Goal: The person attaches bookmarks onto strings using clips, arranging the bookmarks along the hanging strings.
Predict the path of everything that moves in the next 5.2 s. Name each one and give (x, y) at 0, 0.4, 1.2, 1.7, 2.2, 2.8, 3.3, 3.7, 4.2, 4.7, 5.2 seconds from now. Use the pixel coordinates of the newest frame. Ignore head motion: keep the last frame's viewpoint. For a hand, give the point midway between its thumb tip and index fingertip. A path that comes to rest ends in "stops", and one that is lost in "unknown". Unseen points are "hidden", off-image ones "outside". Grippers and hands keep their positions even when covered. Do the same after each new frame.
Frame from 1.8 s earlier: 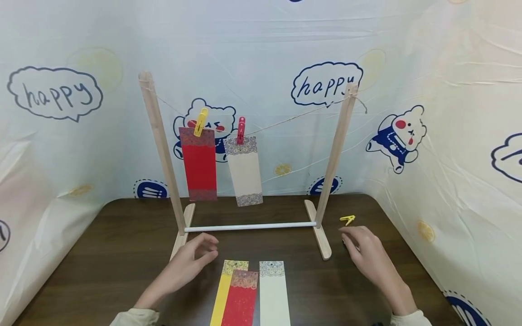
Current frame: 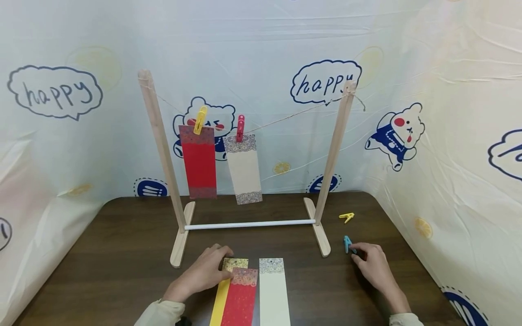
yellow bookmark: (223, 292) (223, 297) (223, 301) (223, 308) (224, 304) (221, 292) (222, 288) (219, 278) (221, 266) (221, 259) (224, 252)
blue clip: (349, 244) (346, 241) (350, 249) (350, 249) (351, 248) (350, 247) (350, 248) (350, 248) (347, 241) (355, 235) (355, 225)
left hand: (226, 268) (227, 273) (225, 279) (225, 280) (224, 272) (217, 249) (216, 247) (212, 234) (211, 232) (212, 229) (216, 221)
right hand: (344, 251) (336, 249) (343, 251) (342, 252) (344, 250) (345, 248) (346, 248) (344, 249) (340, 243) (349, 238) (351, 227)

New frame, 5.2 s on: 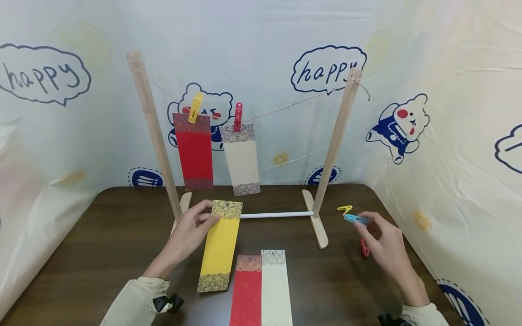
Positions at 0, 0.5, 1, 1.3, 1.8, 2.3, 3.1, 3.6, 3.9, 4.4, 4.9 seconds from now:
yellow bookmark: (220, 245) (227, 240) (237, 229) (243, 225) (252, 216) (256, 209) (264, 196) (270, 188) (273, 185) (278, 176) (287, 166)
blue clip: (354, 219) (341, 211) (333, 201) (332, 199) (331, 191) (330, 180) (328, 166) (326, 155) (319, 145) (303, 120) (288, 111)
left hand: (212, 214) (218, 211) (227, 204) (232, 201) (238, 195) (243, 187) (246, 171) (251, 161) (253, 158) (259, 157) (265, 148)
right hand: (350, 221) (337, 214) (330, 205) (330, 202) (329, 194) (327, 181) (323, 167) (323, 146) (315, 142) (299, 114) (283, 104)

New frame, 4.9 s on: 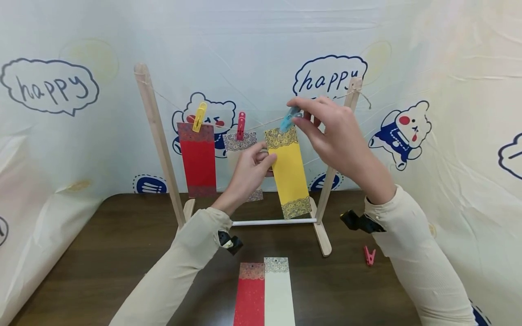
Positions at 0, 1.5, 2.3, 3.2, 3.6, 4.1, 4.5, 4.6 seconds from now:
yellow bookmark: (289, 173) (284, 169) (279, 166) stops
left hand: (268, 155) (266, 147) (266, 176) (246, 199) (241, 207) (235, 218) (231, 233) (231, 237)
right hand: (284, 113) (266, 108) (272, 119) (291, 143) (304, 164) (311, 192) (316, 214) (320, 220)

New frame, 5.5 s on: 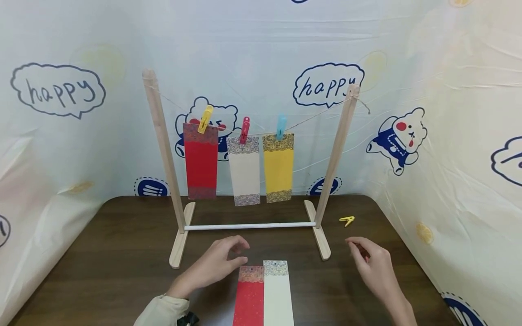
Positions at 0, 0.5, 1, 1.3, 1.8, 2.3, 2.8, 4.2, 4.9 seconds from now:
red bookmark: (249, 302) (250, 302) (250, 308) (249, 310) (251, 300) (248, 284) (239, 259) (239, 255) (240, 251)
red clip: hidden hidden (367, 259) (367, 259) (368, 258) (364, 256) (365, 255) (370, 251) (373, 240)
left hand: (241, 256) (243, 265) (244, 283) (238, 285) (238, 271) (238, 242) (229, 235) (232, 230) (232, 229)
right hand: (341, 244) (351, 251) (364, 251) (364, 252) (360, 256) (360, 257) (361, 258) (363, 249) (370, 232)

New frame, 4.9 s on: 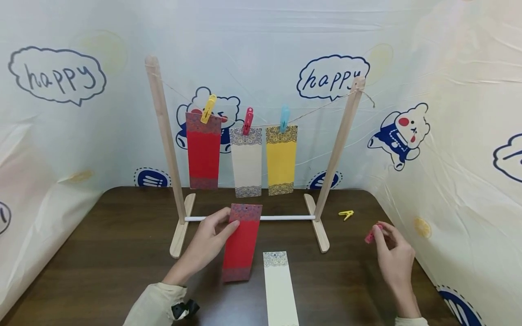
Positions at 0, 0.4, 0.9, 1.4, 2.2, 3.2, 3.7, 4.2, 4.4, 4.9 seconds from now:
red bookmark: (242, 243) (242, 241) (239, 239) (233, 238) (241, 226) (267, 213) (282, 200) (300, 190) (309, 186) (325, 175)
red clip: (373, 235) (373, 229) (372, 220) (367, 217) (364, 200) (354, 180) (351, 160) (352, 145) (351, 138) (341, 119)
left hand: (234, 221) (234, 220) (230, 220) (227, 217) (234, 208) (261, 191) (273, 178) (289, 167) (298, 162) (308, 149)
right hand: (370, 226) (368, 224) (368, 218) (363, 215) (359, 200) (348, 181) (346, 159) (347, 143) (346, 134) (332, 114)

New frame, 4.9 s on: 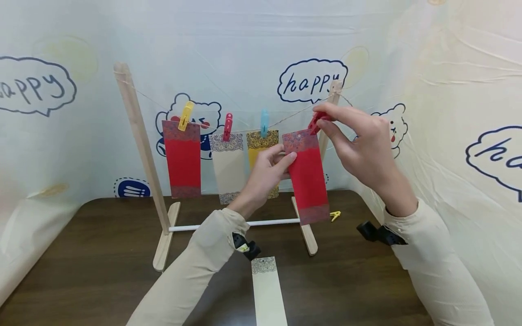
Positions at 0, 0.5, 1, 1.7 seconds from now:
red bookmark: (308, 178) (317, 170) (315, 161) hidden
red clip: (318, 122) (309, 108) (299, 101) hidden
left hand: (290, 153) (297, 147) (295, 137) unknown
right hand: (309, 117) (299, 101) (286, 91) unknown

